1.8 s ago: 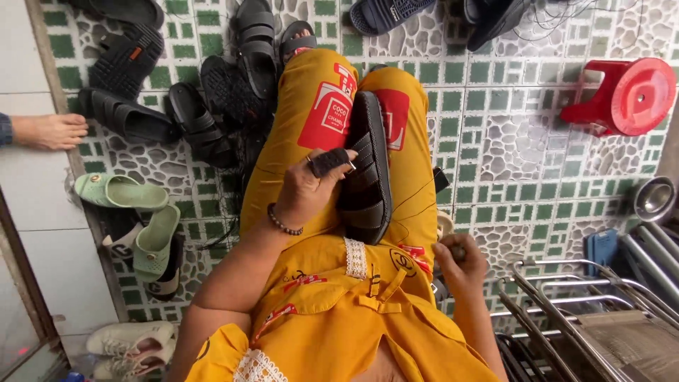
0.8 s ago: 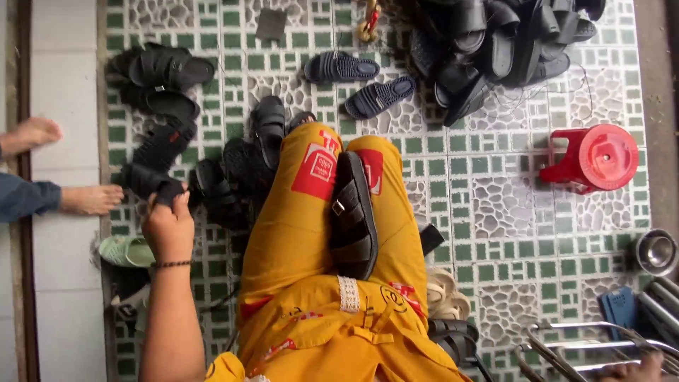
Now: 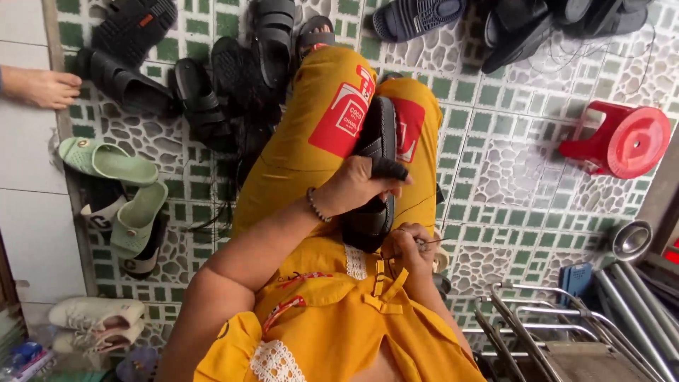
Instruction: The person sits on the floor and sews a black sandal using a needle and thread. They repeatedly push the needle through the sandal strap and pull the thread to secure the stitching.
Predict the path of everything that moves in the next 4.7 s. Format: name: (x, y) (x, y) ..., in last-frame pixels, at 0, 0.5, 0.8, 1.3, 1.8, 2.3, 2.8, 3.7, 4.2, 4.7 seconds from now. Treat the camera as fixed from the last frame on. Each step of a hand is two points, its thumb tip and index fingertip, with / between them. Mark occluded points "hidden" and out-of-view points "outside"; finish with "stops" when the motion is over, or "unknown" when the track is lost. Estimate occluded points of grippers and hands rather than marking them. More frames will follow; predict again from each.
sewing awl needle: (422, 243) (458, 239) (399, 228) (401, 221) (392, 222) (393, 234) (395, 228) (459, 266) hidden hidden
left hand: (403, 182)/(408, 183) (307, 125)/(301, 123) (378, 199)/(377, 182) (391, 209)/(382, 188) (381, 206)/(381, 185) (362, 223)/(358, 220) (354, 212)/(367, 218) (383, 209)/(358, 213) (173, 129)/(173, 111) (344, 224)/(342, 202)
right hand: (403, 233)/(396, 241) (464, 236)/(454, 229) (402, 241)/(394, 221) (408, 231)/(395, 219) (390, 228)/(391, 222) (391, 238)/(392, 227) (411, 247)/(394, 224) (442, 261)/(445, 253) (542, 326)/(552, 309) (425, 247)/(416, 237)

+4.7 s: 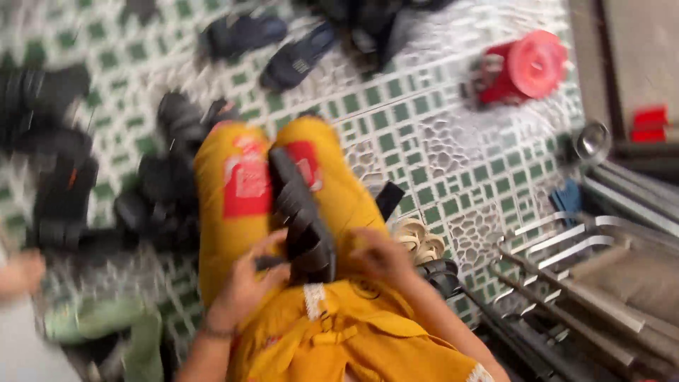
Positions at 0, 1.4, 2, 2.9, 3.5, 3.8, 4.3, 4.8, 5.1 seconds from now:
sewing awl needle: hidden (344, 241) (335, 241) (333, 249) (410, 257) (369, 256) (375, 232) (540, 234) (367, 253)
left hand: (285, 266)/(278, 248) (325, 265)/(305, 238) (326, 256)/(314, 247) (303, 245)/(292, 243) (287, 216)/(285, 211) (288, 219)/(281, 201) (172, 219)/(167, 224) (200, 248)/(177, 230) (296, 265)/(296, 263)
right hand: (371, 248)/(362, 242) (355, 251)/(341, 236) (346, 250)/(334, 239) (332, 258)/(334, 248) (399, 260)/(401, 257) (353, 266)/(355, 247) (360, 237)/(360, 214) (535, 228)/(536, 223) (352, 253)/(349, 241)

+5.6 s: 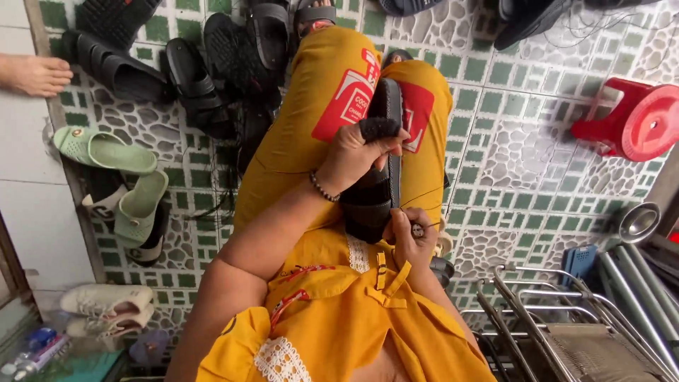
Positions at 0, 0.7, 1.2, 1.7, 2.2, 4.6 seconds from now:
black sandal with buckle: (377, 170) (383, 165) (378, 155) (375, 167) (372, 168) (372, 210)
sewing awl needle: (419, 229) (406, 216) (405, 209) (401, 220) (405, 227) hidden
left hand: (399, 139)/(404, 136) (392, 201)/(382, 180) (403, 198)/(393, 176) (377, 207)/(373, 181) (377, 214)/(368, 212) (360, 235)/(354, 238)
right hand: (398, 212)/(395, 216) (414, 232)/(403, 213) (415, 221)/(403, 210) (403, 224)/(402, 215) (400, 231)/(403, 215) (410, 235)/(426, 209)

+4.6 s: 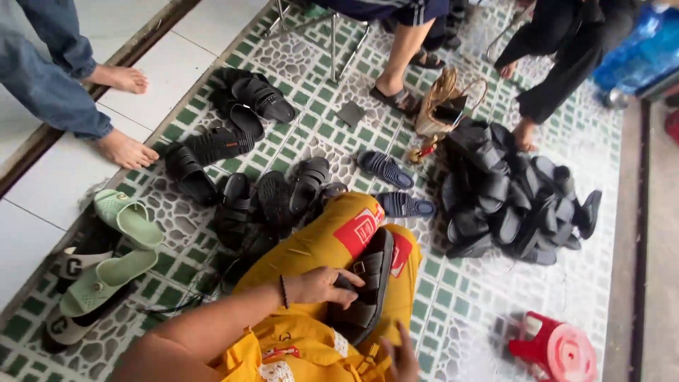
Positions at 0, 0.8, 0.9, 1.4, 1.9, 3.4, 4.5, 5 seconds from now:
black sandal with buckle: (366, 284) (384, 261) (384, 261) (375, 263) (371, 263) (365, 268) stops
sewing awl needle: hidden (394, 345) (392, 339) (383, 308) (376, 307) (401, 332) hidden outside
black thread: hidden (404, 294) (411, 288) (403, 289) (400, 284) (432, 310) (407, 283) (388, 327)
left hand: (354, 299)/(346, 306) (392, 233)/(392, 231) (364, 214)/(363, 218) (363, 307)/(350, 297) (368, 303)/(350, 299) (364, 257)/(366, 253) (278, 184)/(279, 181) (338, 280)/(342, 241)
right hand: (381, 339)/(397, 320) (414, 320)/(399, 321) (451, 338)/(434, 336) (391, 323)/(382, 307) (379, 311)/(378, 314) (388, 329)/(392, 323) outside outside

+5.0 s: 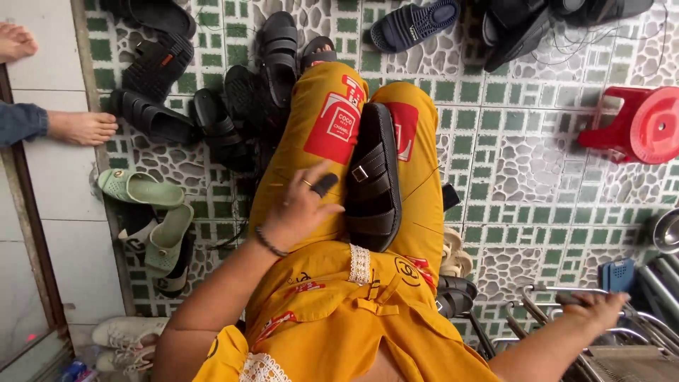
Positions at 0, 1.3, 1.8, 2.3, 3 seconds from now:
sewing awl needle: (573, 299) hidden (401, 215) (423, 223) (400, 213)
black thread: (421, 223) (419, 189) (414, 182) (413, 179) (408, 184)
left hand: (343, 212)/(330, 163) (277, 134)/(267, 129) (386, 204)/(380, 181) (395, 197)/(390, 179) (362, 212)/(358, 178)
right hand: (628, 298)/(613, 293) (462, 222)/(449, 224) (413, 228)/(399, 212) (424, 237)/(413, 217) (405, 225)/(400, 212)

